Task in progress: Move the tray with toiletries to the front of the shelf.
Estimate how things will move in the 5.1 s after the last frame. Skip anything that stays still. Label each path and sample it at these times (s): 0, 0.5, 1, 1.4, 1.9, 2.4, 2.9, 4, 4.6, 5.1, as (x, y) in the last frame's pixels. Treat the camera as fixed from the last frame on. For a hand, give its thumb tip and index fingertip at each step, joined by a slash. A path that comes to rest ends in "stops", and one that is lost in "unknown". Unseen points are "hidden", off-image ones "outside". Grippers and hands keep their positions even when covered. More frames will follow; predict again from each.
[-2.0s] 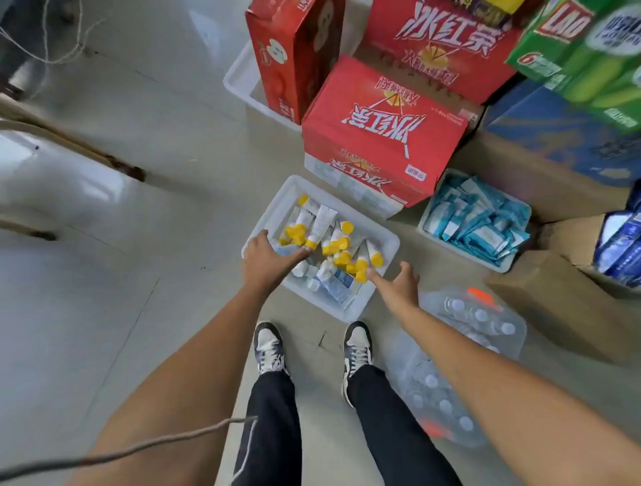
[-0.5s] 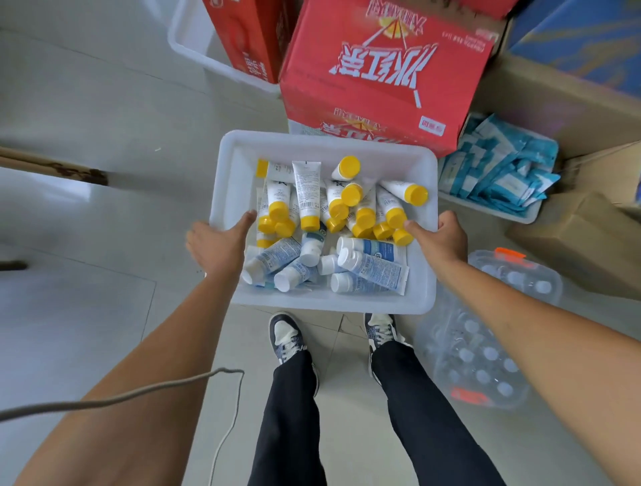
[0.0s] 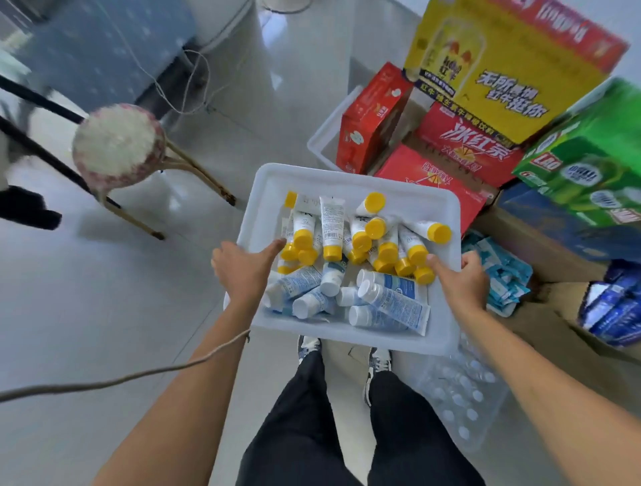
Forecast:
white plastic tray of toiletries: (346, 259) (246, 257) (145, 272) outside outside outside outside hidden hidden hidden
left hand: (283, 234)/(245, 253) (97, 266)/(89, 312) outside outside outside outside unknown
right hand: (429, 254)/(454, 272) (347, 176)/(392, 182) (165, 119)/(224, 103) outside/(53, 302) outside outside outside unknown

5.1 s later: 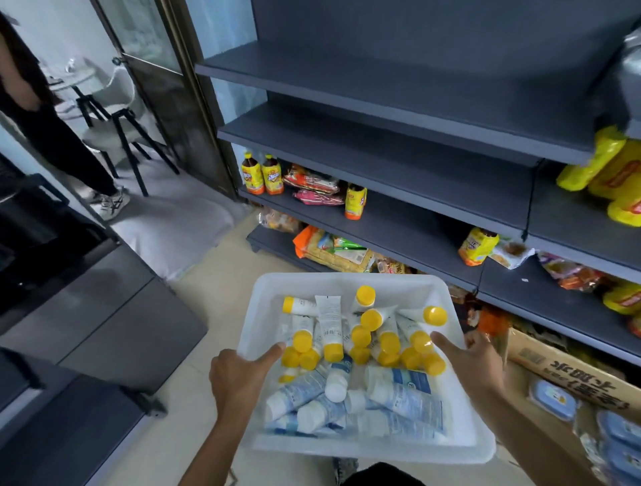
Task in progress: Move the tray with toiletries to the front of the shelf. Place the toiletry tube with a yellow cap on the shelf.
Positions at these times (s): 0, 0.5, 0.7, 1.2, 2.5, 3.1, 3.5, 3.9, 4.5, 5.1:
white plastic tray of toiletries: (361, 366) (299, 261) (280, 244) (280, 271) (314, 310) (314, 310) (314, 310) (314, 310) (314, 310) hidden
white tube with yellow cap: (302, 333) (302, 333) (302, 333) (302, 333) (302, 333) (315, 334) (312, 326) (297, 279) (272, 194) (280, 129)
white tube with yellow cap: (330, 327) (330, 327) (330, 327) (330, 327) (330, 327) (309, 305) (300, 295) (278, 242) (229, 139) (257, 76)
left hand: (282, 334)/(250, 356) (252, 243)/(233, 263) (240, 228)/(223, 244) (250, 262)/(236, 269) (295, 301)/(288, 299) (302, 308)/(297, 309) (292, 296)/(287, 298) (265, 248)/(259, 245) (219, 148)/(220, 144) (245, 87)/(243, 80)
right hand: (432, 327)/(453, 344) (359, 254)/(375, 266) (334, 244)/(347, 254) (317, 275)/(329, 282) (321, 313)/(325, 314) (299, 312)/(310, 311) (294, 304)/(296, 301) (269, 254)/(274, 246) (219, 153)/(228, 142) (247, 92)/(254, 78)

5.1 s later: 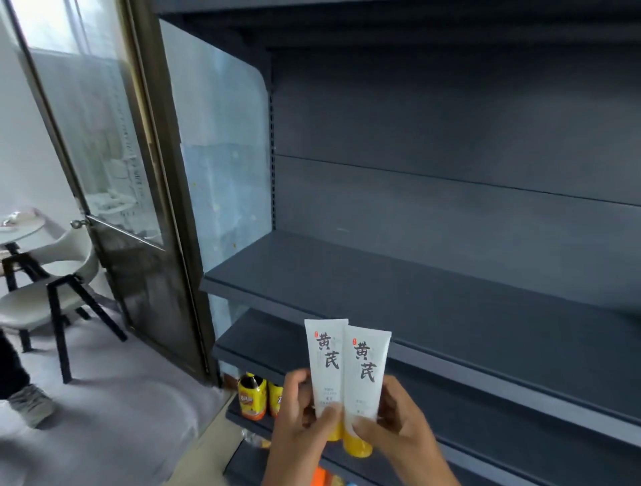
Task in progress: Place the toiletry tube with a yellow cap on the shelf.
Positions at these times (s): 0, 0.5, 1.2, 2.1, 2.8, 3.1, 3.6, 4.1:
white tube with yellow cap: (327, 373) (324, 275) (331, 227) (336, 225) (341, 216) stops
white tube with yellow cap: (364, 388) (345, 282) (324, 234) (320, 234) (318, 223) (318, 223) (323, 226) (324, 227)
left hand: (346, 417)/(327, 380) (330, 307)/(323, 286) (332, 247)/(332, 237) (334, 247)/(330, 239) (321, 257)/(322, 251) (324, 254)/(322, 252) stops
right hand: (353, 432)/(354, 385) (338, 316)/(345, 294) (332, 276)/(341, 260) (328, 279)/(333, 270) (318, 254)/(328, 253) (318, 252)/(325, 253) (324, 255)/(332, 255) (325, 256)/(332, 256)

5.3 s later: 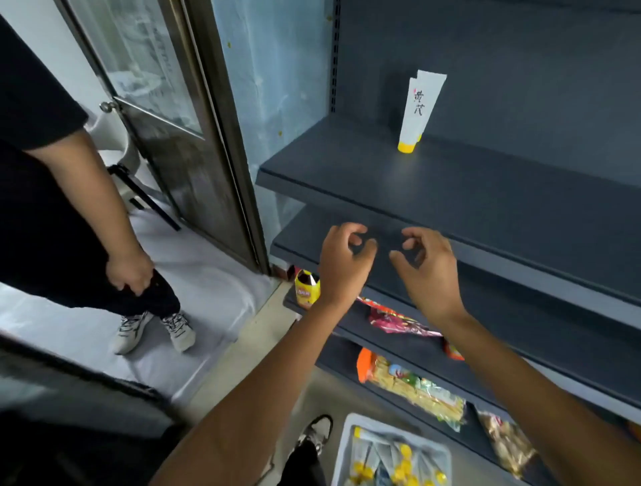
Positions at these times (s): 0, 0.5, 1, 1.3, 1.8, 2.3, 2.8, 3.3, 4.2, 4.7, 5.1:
white tube with yellow cap: (371, 436) (371, 436) (371, 436) (371, 436) (373, 445) (377, 450) (391, 455) (434, 436) (392, 184) (402, 148) (416, 143)
white tube with yellow cap: hidden (399, 456) (399, 456) (399, 456) (403, 454) (397, 457) (407, 464) (462, 448) (482, 219) (449, 173) (441, 167)
left hand: (369, 251)/(365, 241) (354, 404)/(338, 390) (354, 473)/(341, 457) (365, 483)/(353, 468) (367, 453)/(361, 434) (370, 457)/(365, 450) (391, 471)/(393, 471) (436, 471)/(438, 454) (398, 206)/(396, 184) (392, 162)/(396, 142) (406, 157)/(407, 136)
right hand: (395, 263)/(402, 244) (410, 456)/(419, 439) outside outside (398, 449)/(410, 448) (396, 459)/(403, 464) (410, 478)/(401, 476) (469, 467)/(444, 448) (451, 242)/(463, 222) (422, 186)/(432, 175) (415, 178)/(428, 166)

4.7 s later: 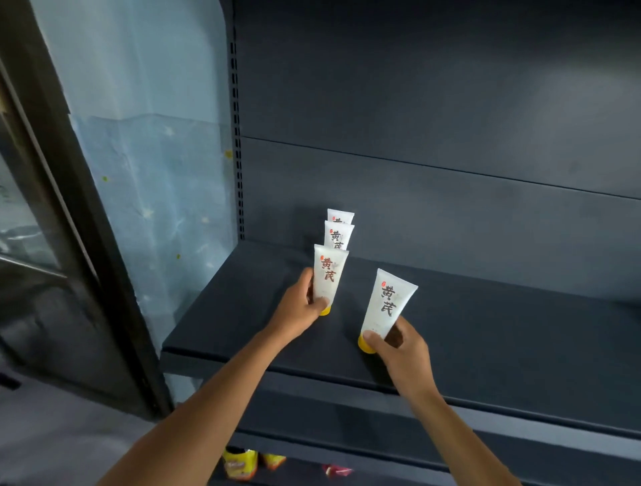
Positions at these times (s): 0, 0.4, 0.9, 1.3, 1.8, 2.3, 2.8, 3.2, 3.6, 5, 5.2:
white tube with yellow cap: (327, 278) (337, 267) (334, 266) (333, 266) (336, 253) (336, 252) (335, 252) (334, 251) (334, 251) (331, 266) (331, 266)
white tube with yellow cap: (385, 309) (371, 298) (364, 298) (364, 297) (331, 293) (330, 295) (329, 295) (329, 294) (329, 294) (331, 299) (331, 299)
left hand: (324, 300)/(324, 278) (336, 289)/(331, 268) (332, 290)/(328, 268) (330, 294)/(325, 276) (328, 292)/(327, 276) (327, 292)/(328, 274) (325, 292)/(326, 276) (326, 290)/(326, 276) (326, 289)/(326, 275) outside outside
right hand: (366, 333)/(373, 319) (354, 320)/(364, 305) (350, 322)/(357, 303) (347, 328)/(361, 316) (319, 322)/(330, 310) (319, 327)/(330, 314) (320, 328)/(331, 318) (319, 329)/(331, 316) (320, 330)/(332, 320) outside outside

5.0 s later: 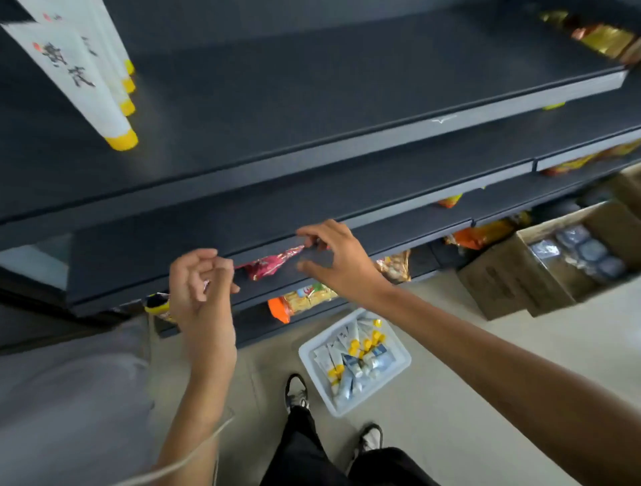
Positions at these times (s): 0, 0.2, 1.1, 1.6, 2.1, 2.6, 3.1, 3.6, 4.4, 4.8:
white tube with yellow cap: hidden hidden (358, 336) (357, 336) (370, 320) (407, 280) (377, 241) (219, 133) (199, 108) (200, 114)
white tube with yellow cap: hidden hidden (369, 339) (364, 338) (385, 326) (436, 285) (454, 224) (339, 72) (177, 28) (163, 21)
left hand: (226, 266)/(217, 259) (332, 306)/(326, 300) (365, 342)/(351, 344) (360, 342)/(355, 346) (369, 329)/(374, 329) (415, 297)/(414, 289) (394, 263)/(379, 234) (246, 160)/(226, 131) (206, 128)/(198, 105) (206, 129)/(195, 106)
right hand: (300, 265)/(300, 236) (370, 312)/(373, 291) (377, 356)/(381, 347) (368, 347)/(369, 345) (385, 343)/(388, 339) (430, 312)/(432, 296) (446, 263)/(446, 235) (319, 139)/(331, 87) (181, 65)/(176, 30) (171, 58)/(167, 33)

